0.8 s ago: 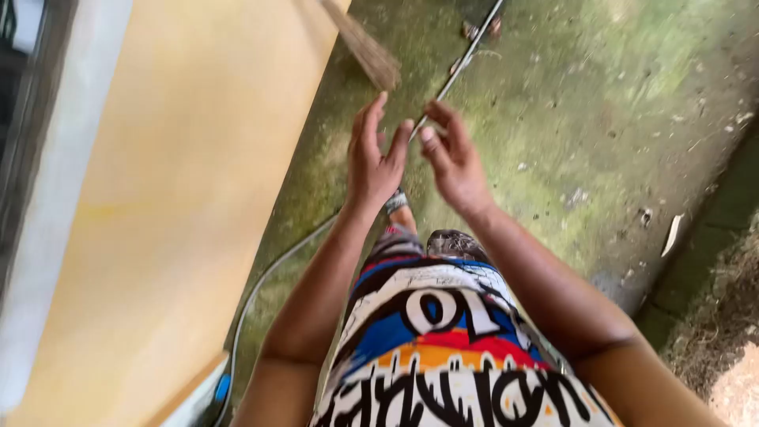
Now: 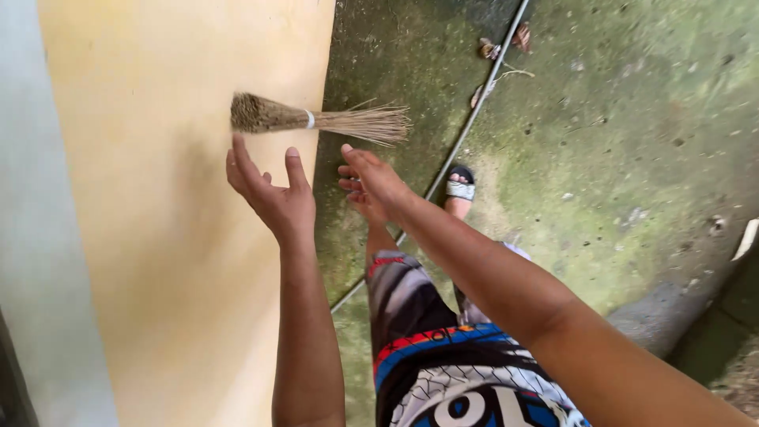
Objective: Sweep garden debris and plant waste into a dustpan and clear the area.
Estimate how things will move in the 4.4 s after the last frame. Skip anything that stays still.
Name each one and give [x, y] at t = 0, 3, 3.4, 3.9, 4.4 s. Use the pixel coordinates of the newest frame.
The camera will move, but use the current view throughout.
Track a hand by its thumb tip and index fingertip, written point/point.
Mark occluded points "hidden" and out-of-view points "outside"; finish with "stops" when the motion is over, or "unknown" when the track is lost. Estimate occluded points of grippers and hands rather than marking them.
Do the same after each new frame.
stick broom with white band: [323, 120] [471, 129] [507, 105] [492, 187] [519, 149]
dry reddish-brown leaf: [522, 38] hidden hidden [530, 102] hidden
left hand: [292, 152]/[234, 134] outside outside outside outside
right hand: [347, 147]/[346, 153] [476, 134]/[491, 140] [512, 111]/[523, 119] [501, 201]/[515, 207] [498, 168]/[526, 174]

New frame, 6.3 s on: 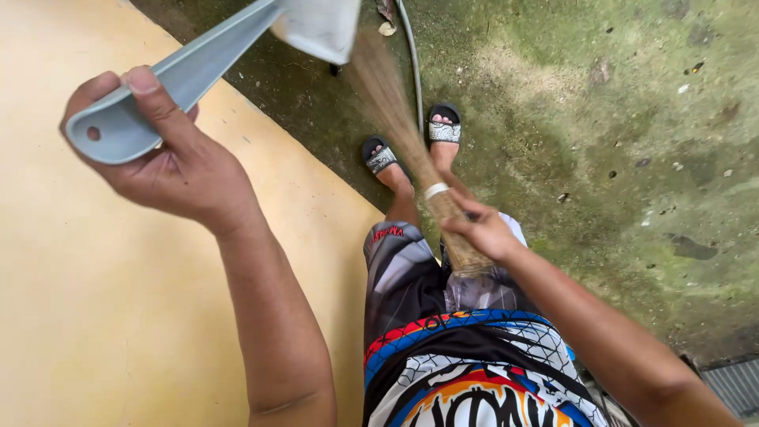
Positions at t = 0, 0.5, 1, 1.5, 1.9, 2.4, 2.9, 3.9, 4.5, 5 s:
stick broom with white band: [413, 154] [463, 89] [421, 137] [617, 52] [512, 12] [735, 19] outside outside outside outside
long-handled gray dustpan: [263, 14] [188, 45] [253, 27] outside outside outside outside outside outside outside
left hand: [127, 83]/[108, 84] [85, 114]/[64, 114] [113, 110]/[91, 106] [104, 76]/[82, 79] [74, 1]/[65, 20] outside outside outside outside outside
right hand: [447, 220]/[450, 195] [485, 139]/[489, 117] [462, 194]/[463, 168] [618, 116]/[628, 87] [548, 76]/[554, 47] [692, 106]/[721, 75] [508, 21]/[522, 17] outside outside outside

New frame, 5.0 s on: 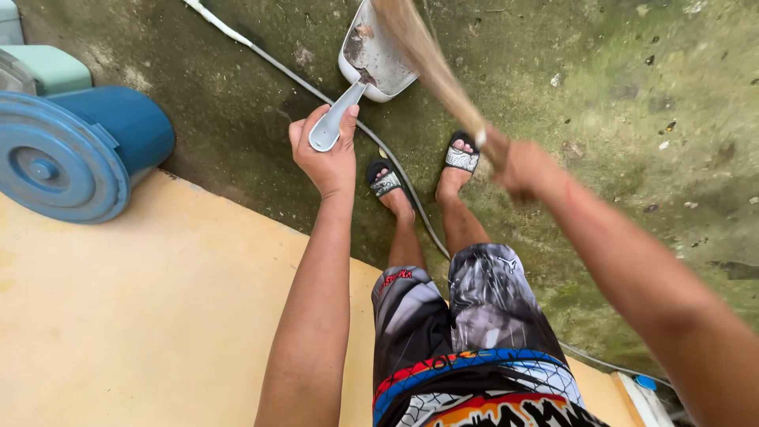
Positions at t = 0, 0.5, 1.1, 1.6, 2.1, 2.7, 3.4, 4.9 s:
stick broom with white band: [451, 95] [483, 104] outside outside outside outside outside outside
long-handled gray dustpan: [358, 88] [353, 53] outside outside hidden hidden hidden hidden
dry reddish-brown leaf: [365, 77] [368, 46] outside outside outside outside hidden hidden
thin twig with dried leaves: [359, 42] outside outside outside hidden hidden hidden hidden
left hand: [353, 106]/[330, 106] [293, 108]/[282, 108] outside outside outside unknown
right hand: [493, 168]/[499, 132] [529, 231]/[536, 168] [416, 24]/outside outside outside outside outside outside

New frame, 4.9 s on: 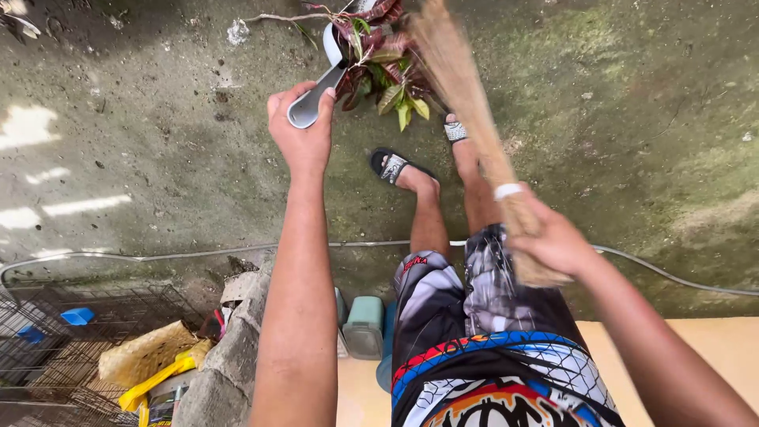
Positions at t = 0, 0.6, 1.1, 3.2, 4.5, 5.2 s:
stick broom with white band: [483, 136] [398, 138] [431, 157] hidden hidden hidden
long-handled gray dustpan: [339, 66] [332, 74] [298, 101] hidden hidden hidden
pile of red and green leafy cuttings: [382, 53] [382, 49] [364, 52] hidden hidden hidden
left hand: [330, 93]/[315, 86] [324, 94]/[312, 93] [225, 154]/[233, 151] unknown
right hand: [508, 243]/[522, 181] [396, 220]/[408, 181] [465, 271]/[475, 199] unknown

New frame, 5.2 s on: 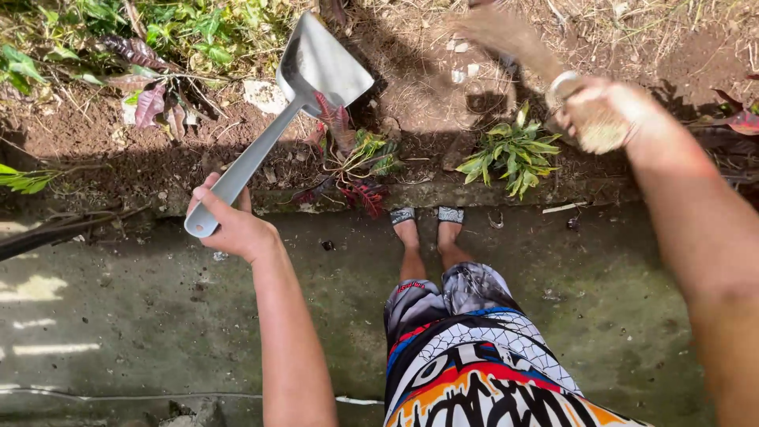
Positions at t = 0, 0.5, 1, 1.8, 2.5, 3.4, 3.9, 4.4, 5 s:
stick broom with white band: [543, 69] [573, 96] [614, 139] [692, 221] [647, 405] [494, 328] [486, 304] [454, 343] [380, 305]
long-handled gray dustpan: [299, 102] [345, 77] [395, 81] [482, 154] [497, 322] [433, 319] [381, 323] [362, 334] [344, 355]
flat pale wooden stick: [565, 208] [565, 208] [565, 208] [565, 208] [565, 208] [565, 208] [565, 208] [419, 247] hidden
left hand: [196, 190]/[204, 186] [234, 166]/[239, 161] [265, 178]/[271, 169] [314, 268]/[315, 250] outside [377, 357]/[373, 354] [332, 355]/[328, 351] [338, 357]/[334, 354] [319, 397]/[315, 394]
right hand: [572, 102]/[565, 94] [636, 150]/[615, 120] unknown

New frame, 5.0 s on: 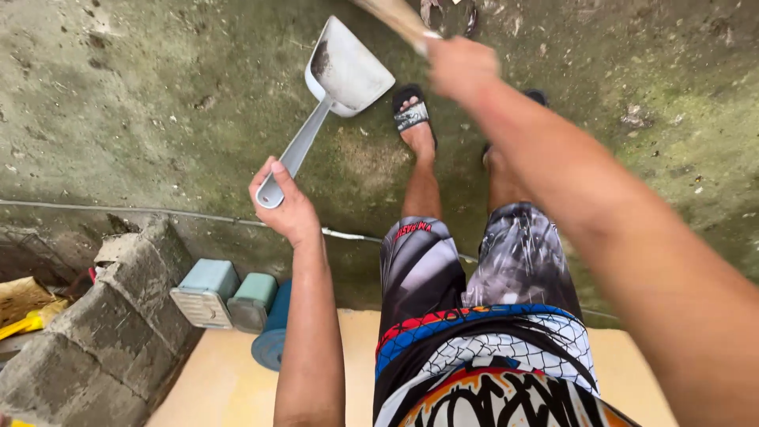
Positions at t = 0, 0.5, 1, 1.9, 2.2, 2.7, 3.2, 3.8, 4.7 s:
stick broom with white band: [403, 24] [522, 64] [553, 45] [466, 146] [500, 158] [454, 143] [524, 93] [487, 148] [401, 138]
long-handled gray dustpan: [326, 102] [315, 81] [356, 61] [444, 79] [441, 71] [424, 82] [396, 102] [365, 121] [273, 167]
flat pale wooden stick: hidden hidden hidden hidden hidden hidden hidden [359, 56] [300, 80]
left hand: [276, 167]/[270, 167] [267, 142]/[262, 140] [311, 98]/[297, 96] [425, 74]/[400, 72] [433, 62]/[407, 60] [427, 71]/[398, 67] [372, 117]/[342, 114] [366, 148]/[342, 144] [255, 206]/[245, 205]
right hand: [437, 74]/[434, 57] [537, 138]/[547, 97] [553, 98]/[565, 74] [450, 213]/[475, 174] [510, 245]/[524, 197] [456, 213]/[477, 169] [525, 157]/[537, 95] [522, 244]/[527, 178] [468, 230]/[460, 167]

